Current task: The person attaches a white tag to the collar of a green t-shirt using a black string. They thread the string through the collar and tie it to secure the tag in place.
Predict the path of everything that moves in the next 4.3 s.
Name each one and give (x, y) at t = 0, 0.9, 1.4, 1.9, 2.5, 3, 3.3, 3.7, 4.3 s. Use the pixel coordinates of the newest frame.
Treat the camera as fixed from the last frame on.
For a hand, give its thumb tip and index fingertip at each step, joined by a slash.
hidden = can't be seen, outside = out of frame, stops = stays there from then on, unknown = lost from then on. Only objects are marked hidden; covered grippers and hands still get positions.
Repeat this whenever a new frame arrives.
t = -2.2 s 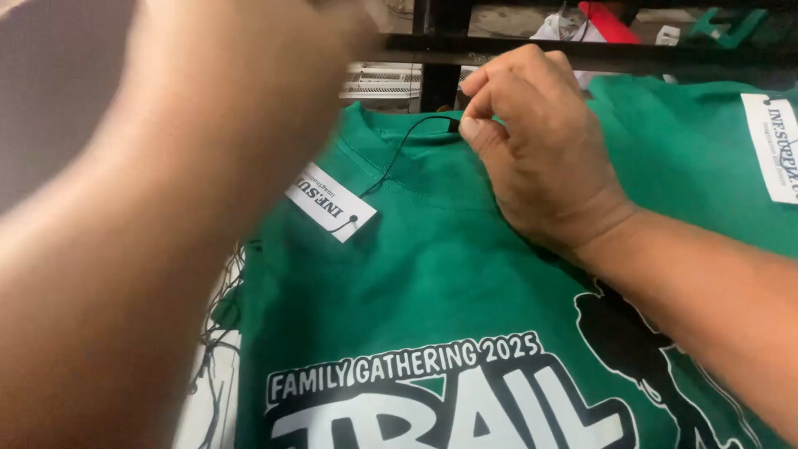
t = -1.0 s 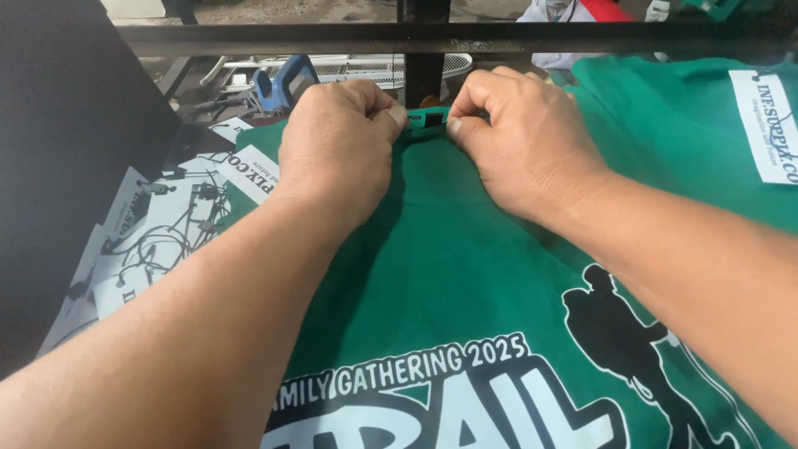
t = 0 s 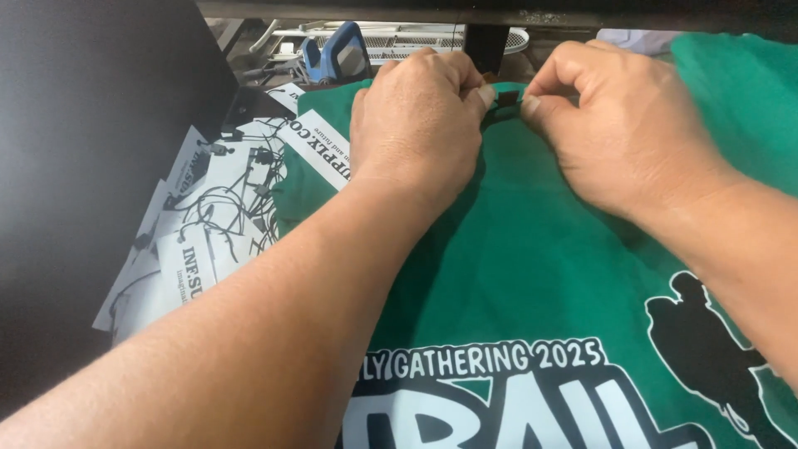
green printed t-shirt: (517, 299) (509, 296) (503, 292) stops

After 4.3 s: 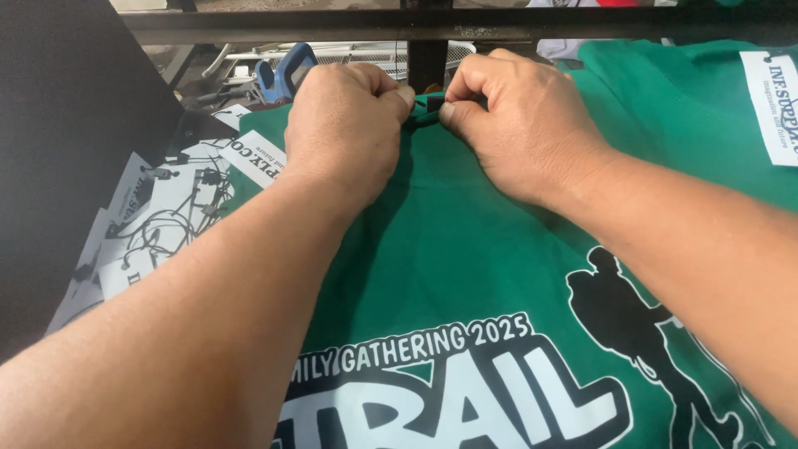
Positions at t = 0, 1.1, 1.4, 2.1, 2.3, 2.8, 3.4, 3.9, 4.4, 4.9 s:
white hang tag with black string: (258, 158) (259, 157) (273, 127) (274, 163) (272, 161) (274, 164) stops
left hand: (407, 95)/(397, 126) (402, 115)/(405, 123) (395, 131)/(412, 121) (411, 101)/(412, 112) (413, 107)/(413, 122) (412, 98)/(416, 120) (412, 100)/(413, 126) (398, 104)/(406, 112) (383, 136)/(412, 120) (395, 119)/(426, 118)

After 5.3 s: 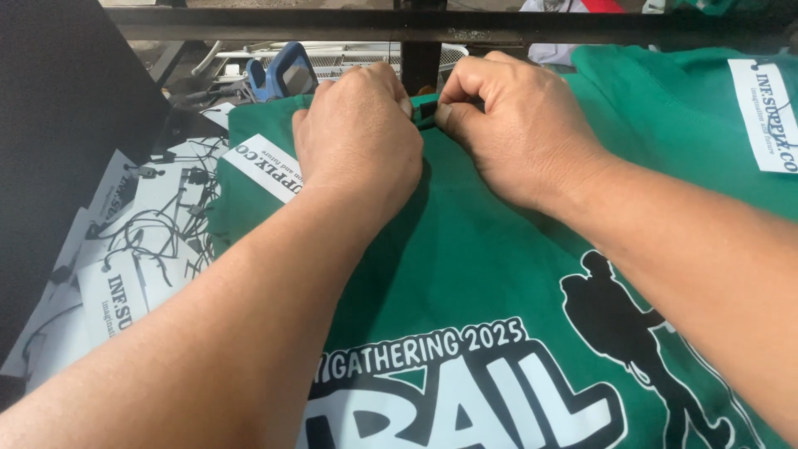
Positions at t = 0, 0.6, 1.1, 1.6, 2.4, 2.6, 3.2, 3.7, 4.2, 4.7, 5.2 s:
left hand: (380, 133)/(404, 121) (392, 115)/(409, 123) (406, 108)/(413, 121) (372, 124)/(401, 112) (371, 141)/(402, 125) (373, 137)/(403, 123) (377, 137)/(404, 124) (384, 122)/(405, 120) (402, 105)/(411, 118) (399, 108)/(407, 122) (410, 103)/(417, 119)

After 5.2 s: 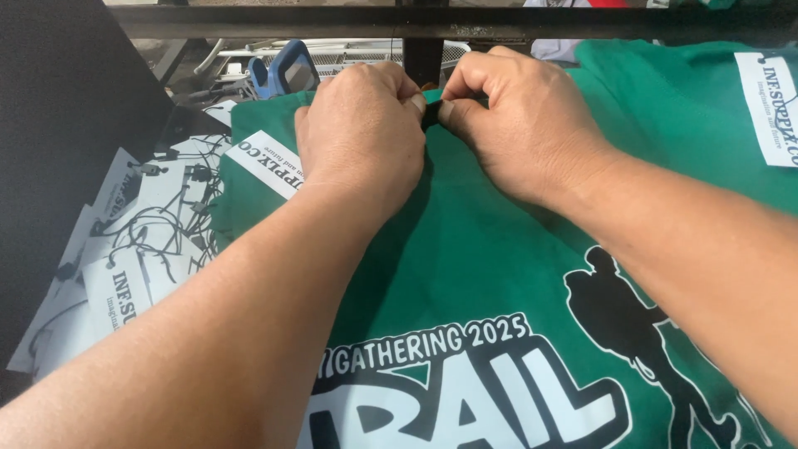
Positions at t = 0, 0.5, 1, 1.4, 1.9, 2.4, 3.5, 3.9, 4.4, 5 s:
left hand: (413, 99)/(419, 115) (414, 103)/(420, 119) (388, 108)/(405, 114) (404, 101)/(411, 117) (409, 101)/(416, 118) (411, 100)/(414, 118) (414, 100)/(416, 120) (419, 105)/(419, 123) (391, 108)/(406, 115) (412, 100)/(415, 119)

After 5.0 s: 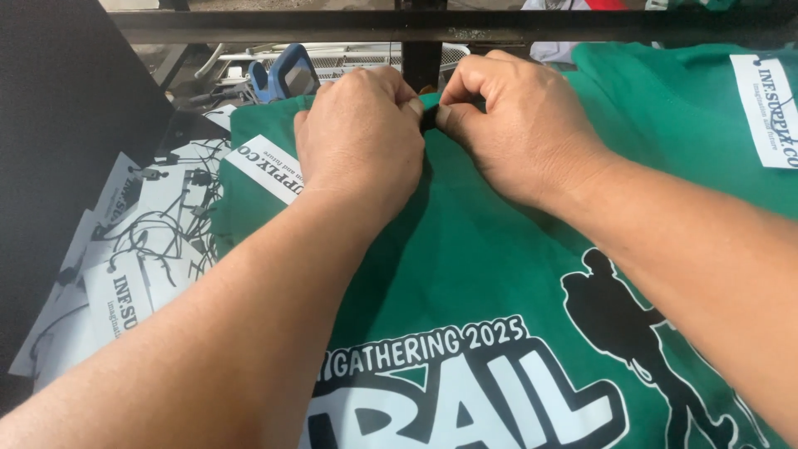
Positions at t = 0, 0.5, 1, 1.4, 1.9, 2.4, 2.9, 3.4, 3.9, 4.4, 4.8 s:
left hand: (411, 104)/(414, 122) (373, 68)/(377, 89) (349, 79)/(367, 92) (349, 101)/(378, 95) (382, 92)/(392, 108) (391, 90)/(393, 107) stops
right hand: (442, 115)/(448, 118) (435, 112)/(430, 115) (437, 81)/(421, 76) (417, 115)/(436, 116) (469, 69)/(473, 64) (474, 109)/(472, 93) (470, 111)/(470, 95) (467, 111)/(464, 102) stops

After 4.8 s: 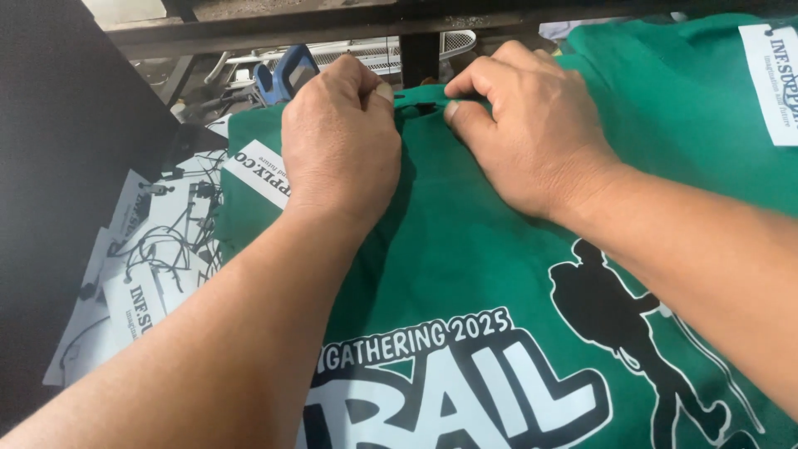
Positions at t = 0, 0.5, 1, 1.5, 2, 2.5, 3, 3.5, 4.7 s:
left hand: (378, 89)/(378, 105) (378, 89)/(378, 105) (376, 90)/(379, 109) (380, 95)/(381, 113) (379, 97)/(384, 111) (382, 99)/(384, 112) (384, 100)/(386, 113) (394, 108)/(394, 122) (396, 104)/(394, 119)

